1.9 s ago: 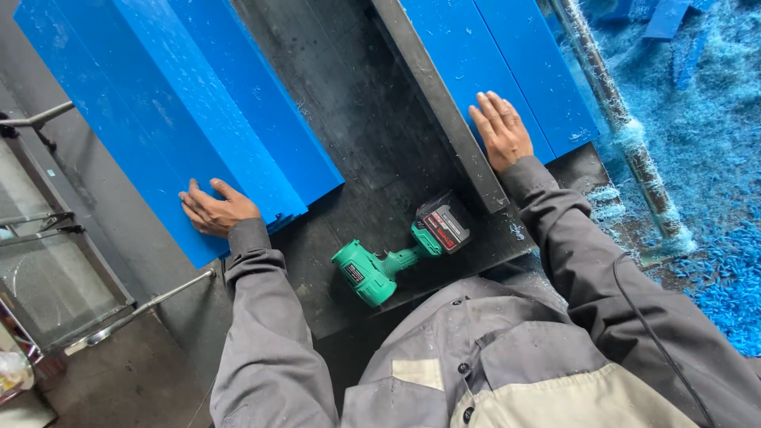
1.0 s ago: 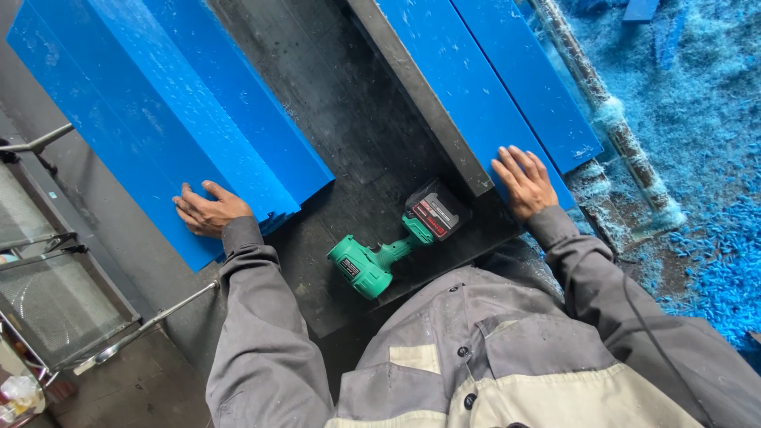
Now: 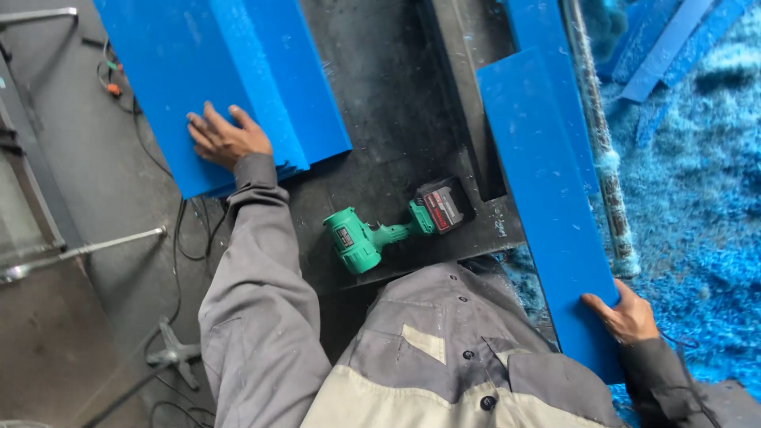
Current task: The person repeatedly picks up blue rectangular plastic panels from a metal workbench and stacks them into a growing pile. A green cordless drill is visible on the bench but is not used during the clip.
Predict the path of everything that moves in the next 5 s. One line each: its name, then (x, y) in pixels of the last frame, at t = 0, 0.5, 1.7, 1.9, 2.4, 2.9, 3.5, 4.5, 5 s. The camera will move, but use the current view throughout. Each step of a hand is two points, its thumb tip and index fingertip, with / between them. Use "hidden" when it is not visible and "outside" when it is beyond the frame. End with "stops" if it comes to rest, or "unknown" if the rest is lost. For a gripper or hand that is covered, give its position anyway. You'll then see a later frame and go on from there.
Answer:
blue plastic panel: (552, 208) (354, 98) (301, 19) stops
narrow blue plastic strip: (547, 53) (547, 53) (561, 83) (592, 98) (727, 132) hidden hidden hidden hidden
left hand: (233, 109)/(209, 105) (243, 118)/(218, 114) (236, 92)/(215, 89) (236, 95)/(213, 92) (226, 95)/(204, 93) (224, 99)/(202, 95) (230, 100)/(212, 96) (235, 114)/(212, 110) (226, 107)/(205, 100)
right hand: (587, 299)/(599, 282) (400, 136)/(410, 127) (557, 151)/(607, 120) (587, 187)/(590, 199) (708, 141)/(739, 158) (592, 142)/(603, 130) (552, 182)/(581, 173) (594, 181)/(590, 196) (589, 181)/(582, 195)

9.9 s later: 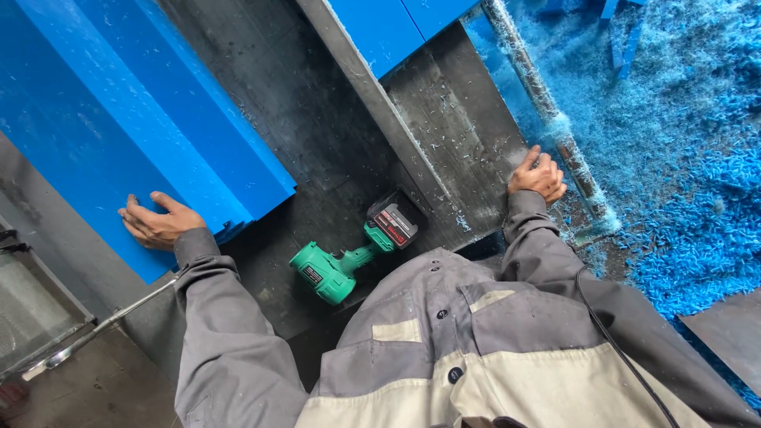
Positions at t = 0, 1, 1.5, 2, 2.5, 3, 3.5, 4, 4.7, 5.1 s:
blue plastic panel: (378, 30) (378, 30) (366, 32) (366, 60) (378, 80) (398, 100) (419, 117) (469, 181) (411, 185) (231, 144)
left hand: (153, 195)/(134, 196) (157, 198)/(138, 199) (153, 197)/(134, 197) (156, 196)/(138, 197) (157, 195)/(139, 197) (153, 194)/(136, 196) (151, 195)/(135, 198) (154, 196)/(136, 198) (185, 191)/(163, 195) (197, 192)/(177, 195)
right hand: (536, 147)/(535, 162) (469, 120)/(470, 120) (397, 84)/(385, 59) (416, 123)/(403, 97) (430, 153)/(416, 131) (458, 188)/(440, 168) (469, 246)/(482, 205) (500, 273)/(520, 227) (484, 267)/(493, 198) (255, 145)/(248, 95)

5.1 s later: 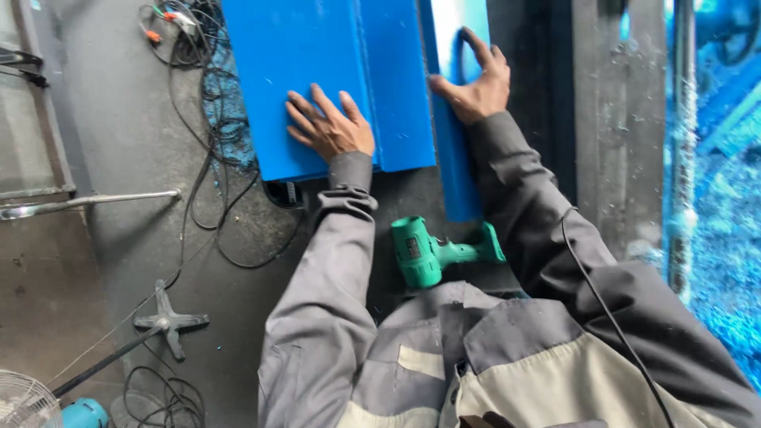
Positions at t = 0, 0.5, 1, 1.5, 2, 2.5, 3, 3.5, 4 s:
blue plastic panel: (459, 71) (415, 3) stops
green cordless drill-shaped tool: (449, 252) (449, 252) (449, 252) (449, 252) (449, 252) (449, 252) (449, 252) (444, 242) (558, 210)
left hand: (343, 95)/(315, 86) (349, 85)/(311, 79) (333, 71)/(308, 64) (325, 64)/(305, 55) (318, 75)/(296, 68) stops
right hand: (432, 83)/(464, 31) (422, 110)/(431, 75) (567, 181)/(573, 164) (564, 172)/(572, 162) (550, 177)/(560, 165) (550, 180)/(558, 168) (550, 182)/(556, 168) (441, 244)/(434, 225) (531, 204)/(528, 209)

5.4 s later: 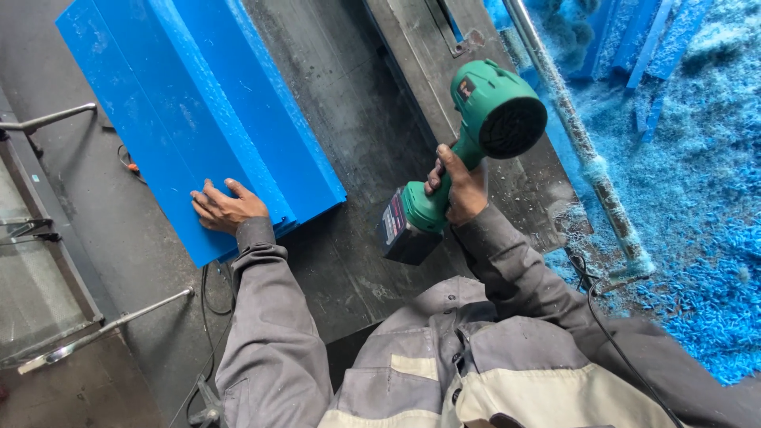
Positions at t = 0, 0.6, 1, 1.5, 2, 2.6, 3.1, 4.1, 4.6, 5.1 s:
green cordless drill-shaped tool: (464, 157) (569, 243) (535, 201) (405, 61) (370, 202) (378, 249) (365, 246) stops
right hand: (442, 141)/(441, 167) (554, 269)/(552, 237) (505, 216)/(520, 240) (386, 60)/(391, 74) (380, 234)/(379, 189) (378, 247)/(361, 237) (417, 190)/(410, 182) (430, 177)/(430, 177) stops

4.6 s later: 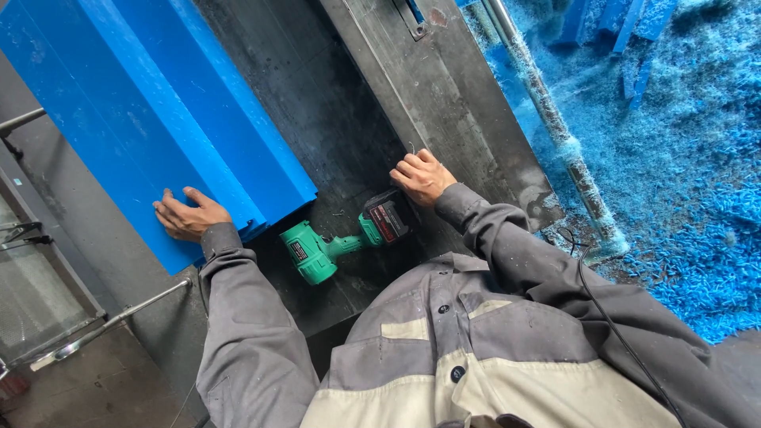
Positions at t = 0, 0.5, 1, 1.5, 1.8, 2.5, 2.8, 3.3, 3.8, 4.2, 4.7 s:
blue plastic panel: hidden hidden hidden (356, 38) (356, 38) (356, 38) (356, 38) (356, 38) (373, 33) (384, 31) (381, 28)
right hand: (395, 174)/(398, 174) (391, 175)/(397, 175) (390, 174)/(396, 175) (389, 177)/(395, 177) (390, 177)/(396, 176) (389, 179)/(395, 176) (392, 180)/(394, 174) (390, 177)/(391, 173) (413, 82)/(403, 78) (399, 69)/(389, 48) (412, 96)/(401, 71)

